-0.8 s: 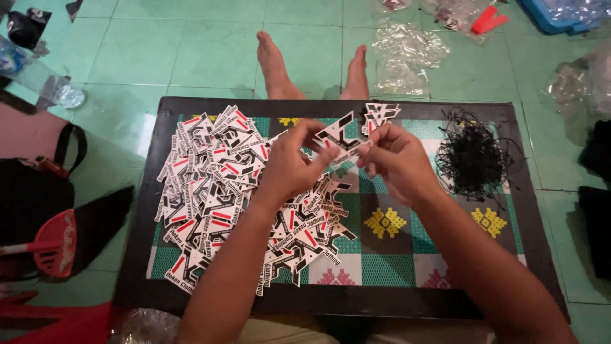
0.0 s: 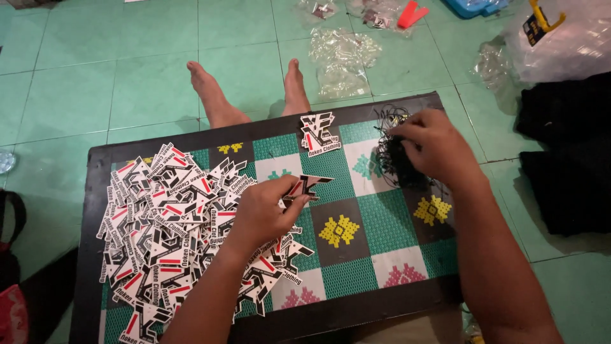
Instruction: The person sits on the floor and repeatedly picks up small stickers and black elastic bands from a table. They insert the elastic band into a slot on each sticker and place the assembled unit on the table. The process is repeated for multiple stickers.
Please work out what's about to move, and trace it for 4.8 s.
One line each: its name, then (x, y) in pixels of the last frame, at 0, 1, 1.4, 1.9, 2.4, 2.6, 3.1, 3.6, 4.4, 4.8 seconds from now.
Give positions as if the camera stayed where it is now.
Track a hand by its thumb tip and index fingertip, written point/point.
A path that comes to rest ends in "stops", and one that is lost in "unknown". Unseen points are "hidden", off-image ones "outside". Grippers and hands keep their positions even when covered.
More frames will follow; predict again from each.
black, white and red logo sticker: (303, 188) (303, 189) (297, 188) (313, 196) (306, 182) (307, 184) (314, 187) (320, 188) (319, 193) (316, 197)
thin black elastic band: (390, 135) (318, 192) (317, 197) (323, 183) (328, 170) (326, 178) (326, 183) (325, 185) hidden hidden
left hand: (305, 199)/(300, 192) (300, 199)/(303, 196) (302, 197)/(301, 191) (315, 207)/(314, 200) (310, 196)/(303, 193) (310, 195)/(307, 188) (313, 196)/(312, 190) (313, 196)/(315, 191) (307, 193)/(314, 194) (308, 200)/(315, 195)
right hand: (406, 141)/(394, 134) (340, 206)/(336, 204) (339, 204)/(328, 203) (330, 192)/(326, 188) (336, 174)/(330, 166) (331, 183)/(329, 172) (331, 184)/(336, 170) (331, 184)/(331, 170) (328, 193)/(320, 187) (330, 199)/(332, 194)

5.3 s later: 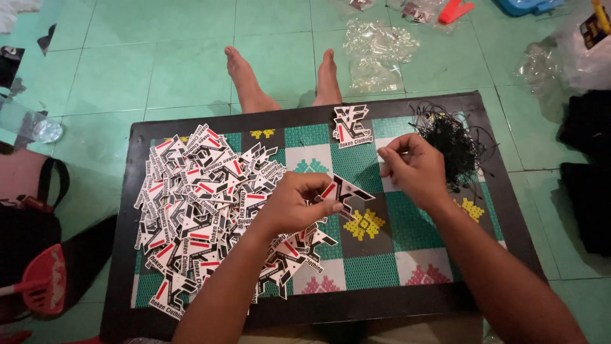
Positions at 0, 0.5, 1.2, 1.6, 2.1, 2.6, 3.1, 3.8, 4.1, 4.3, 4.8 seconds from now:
black, white and red logo sticker: (343, 195) (341, 187) (344, 194) (370, 155) (342, 127) hidden hidden hidden hidden hidden hidden
small stack of logo stickers: (351, 126) (351, 126) (351, 126) (351, 126) (351, 126) (338, 129) (341, 130) (334, 135) (334, 135) (334, 135) (343, 128)
left hand: (337, 205)/(334, 203) (337, 200)/(338, 186) (343, 212)/(344, 201) (330, 191)/(326, 168) (308, 181)/(305, 160) (316, 176)/(309, 151) (289, 95)/(306, 103) (151, 41)/(202, 60) (179, 40)/(207, 61) (289, 94)/(284, 86) (341, 144)/(320, 124)
right hand: (382, 149)/(388, 154) (384, 153)/(388, 148) (355, 192)/(347, 187) (379, 149)/(375, 138) (348, 120)/(348, 111) (343, 123)/(344, 97) (339, 145)/(341, 107) (273, 246)/(247, 242) (267, 239)/(250, 227) (324, 166)/(322, 112) (341, 142)/(350, 106)

